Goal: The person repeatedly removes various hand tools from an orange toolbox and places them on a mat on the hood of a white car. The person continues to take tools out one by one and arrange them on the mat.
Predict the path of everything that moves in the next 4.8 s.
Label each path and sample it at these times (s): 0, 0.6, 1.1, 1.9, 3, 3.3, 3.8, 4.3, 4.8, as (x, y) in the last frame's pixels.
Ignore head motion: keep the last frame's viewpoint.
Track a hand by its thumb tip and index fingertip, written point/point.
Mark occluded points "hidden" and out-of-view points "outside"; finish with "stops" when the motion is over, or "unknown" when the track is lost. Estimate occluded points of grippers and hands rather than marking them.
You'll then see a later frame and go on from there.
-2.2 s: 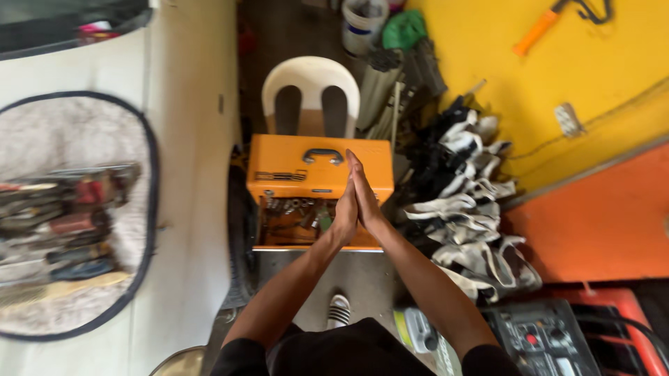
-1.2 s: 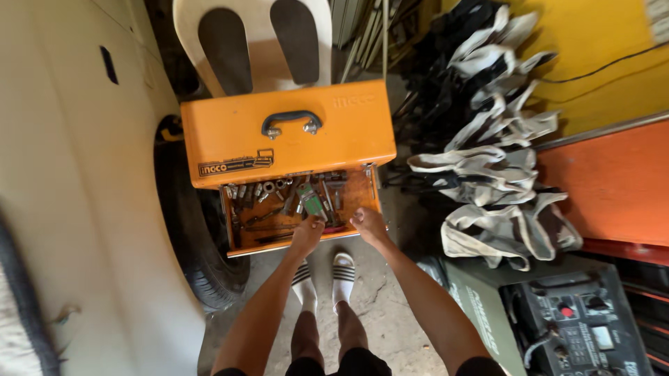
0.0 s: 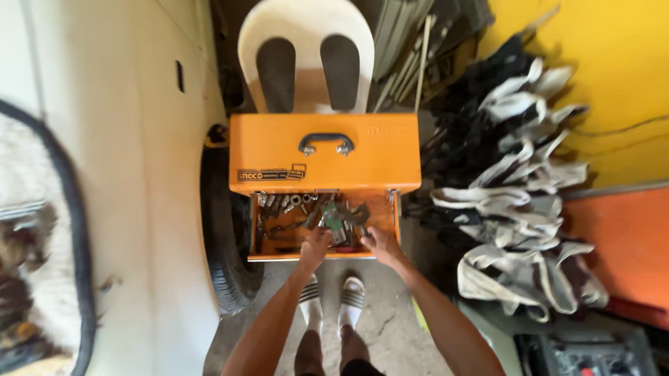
dark metal clamp tool: (359, 216) (282, 259) (64, 309) outside outside stops
left hand: (329, 232)/(329, 231) (281, 258)/(274, 237) (83, 296)/(105, 278) outside outside (30, 233)/(32, 176) (325, 205)/(323, 162) (373, 231)/(372, 221) (370, 222)/(371, 220)
right hand: (362, 240)/(369, 238) (317, 275)/(321, 260) (129, 314)/(134, 294) outside outside (64, 165)/(93, 139) (343, 220)/(320, 193) (409, 230)/(400, 222) (396, 233)/(394, 229)

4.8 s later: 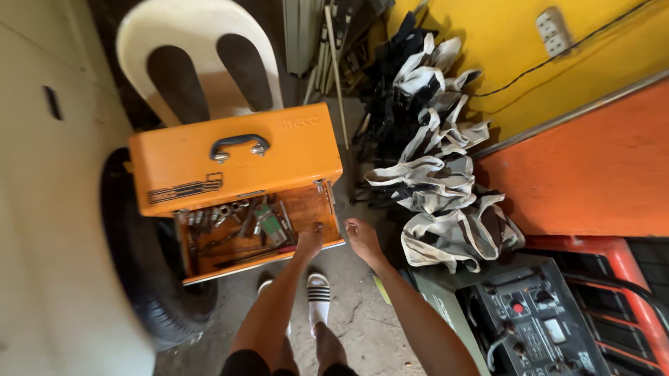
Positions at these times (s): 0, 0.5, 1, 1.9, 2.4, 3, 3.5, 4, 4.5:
small metal bit: hidden hidden (322, 218) (242, 260) (39, 350) outside outside hidden hidden
left hand: (321, 221)/(324, 218) (325, 212)/(325, 212) (327, 217)/(323, 221) (236, 276)/(236, 265) (14, 348)/(27, 330) outside outside outside (98, 255)/(111, 236)
right hand: (349, 226)/(347, 223) (344, 216)/(344, 212) (343, 216)/(343, 211) (248, 258)/(249, 253) (52, 361)/(49, 346) outside outside outside (163, 256)/(159, 235)

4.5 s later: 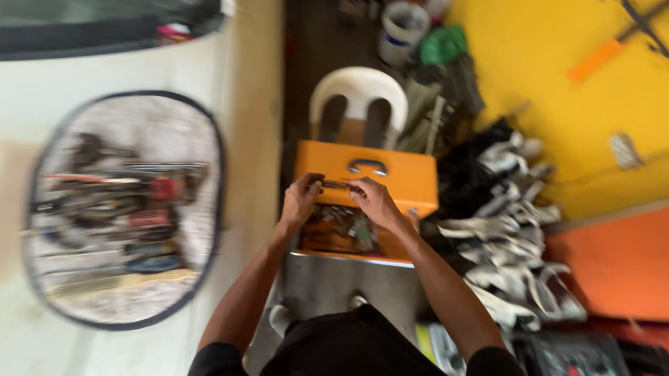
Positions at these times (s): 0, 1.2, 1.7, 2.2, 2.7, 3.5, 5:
red-handled screwdriver: (367, 247) (367, 247) (366, 247) (369, 246) (364, 229) (281, 184) (205, 184)
thin silver metal rod: (377, 220) (377, 220) (377, 220) (377, 220) (387, 228) (310, 161) (183, 183)
left hand: (318, 182)/(321, 176) (346, 253)/(345, 251) (347, 253)/(346, 250) (353, 253)/(352, 249) (345, 239)/(346, 236) (276, 212)/(272, 210) (168, 196)/(168, 193)
right hand: (352, 195)/(350, 183) (376, 253)/(373, 249) (373, 255)/(373, 252) (375, 257)/(378, 253) (385, 247)/(392, 244) (325, 189)/(319, 178) (219, 174)/(208, 168)

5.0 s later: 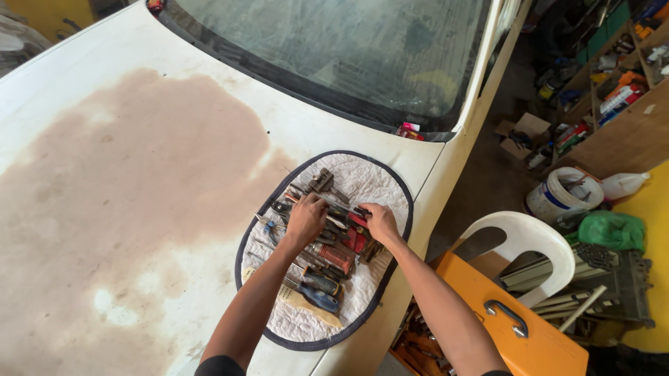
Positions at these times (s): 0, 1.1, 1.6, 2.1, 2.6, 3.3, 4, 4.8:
red-handled screwdriver: (353, 217) (338, 212) stops
green and clear plastic packet: (423, 356) (423, 356) (423, 356) (423, 356) (422, 357) (454, 354) (394, 286) (324, 222)
left hand: (326, 210)/(326, 207) (470, 324)/(477, 319) (452, 366)/(450, 359) (417, 369)/(411, 349) (416, 368)/(403, 349) (450, 366)/(451, 361) (389, 294)/(383, 284) (305, 246)/(304, 236)
right hand: (367, 215)/(361, 206) (497, 354)/(493, 342) outside outside outside outside/(451, 369) (409, 308)/(404, 298) (339, 233)/(339, 221)

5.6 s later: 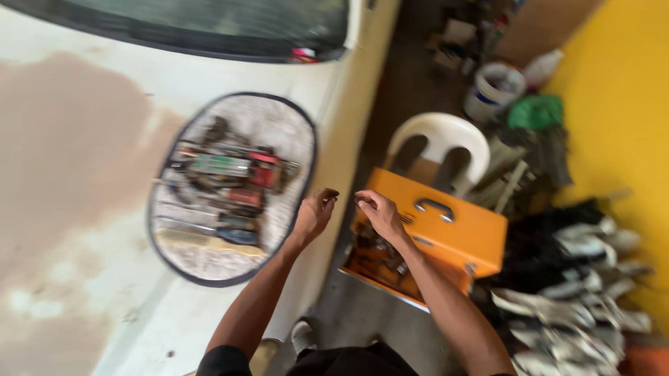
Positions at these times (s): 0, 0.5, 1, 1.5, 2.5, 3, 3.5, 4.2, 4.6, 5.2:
dark-handled pliers: hidden (405, 267) (405, 267) (406, 267) (425, 243) (381, 219) (298, 208) (232, 213) (225, 210) (207, 213)
left hand: (333, 198)/(336, 193) (396, 264)/(397, 258) (393, 283)/(392, 281) (389, 276)/(384, 274) (414, 259)/(412, 253) (385, 239)/(379, 233) (310, 223)/(306, 216) (231, 224)/(226, 218) (230, 219)/(230, 214) (341, 201)/(338, 180)
right hand: (361, 203)/(358, 194) (440, 268)/(438, 261) (418, 292)/(419, 289) (409, 282)/(411, 280) (439, 268)/(438, 261) (388, 255)/(409, 216) (317, 239)/(323, 200) (240, 230)/(238, 194) (242, 225)/(243, 192) (368, 219)/(386, 192)

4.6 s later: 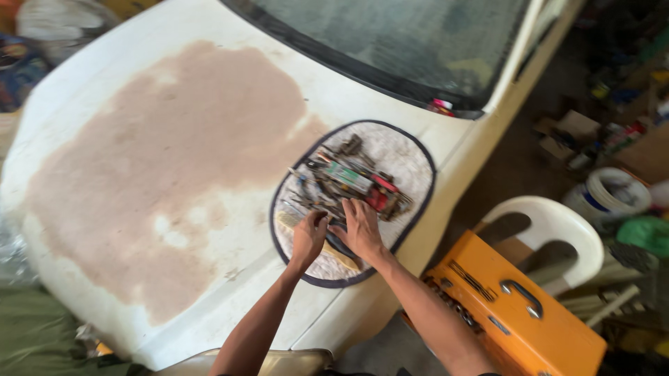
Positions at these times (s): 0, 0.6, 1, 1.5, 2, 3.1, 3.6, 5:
dark-handled pliers: (326, 209) (311, 205) (311, 205) hidden hidden hidden hidden hidden
rusty metal wrench: (443, 323) (443, 323) (443, 323) (443, 323) (443, 323) (465, 314) (405, 240) hidden
left hand: (325, 218)/(325, 213) (441, 248)/(446, 227) (492, 311)/(498, 294) (474, 354)/(471, 350) (444, 343)/(438, 335) (459, 304)/(453, 300) (409, 244)/(404, 247) (428, 229)/(433, 224)
right hand: (332, 228)/(346, 199) (461, 280)/(492, 260) (528, 358)/(556, 344) outside (474, 371)/(476, 366) (479, 333)/(480, 323) (418, 262)/(421, 253) (441, 237)/(444, 225)

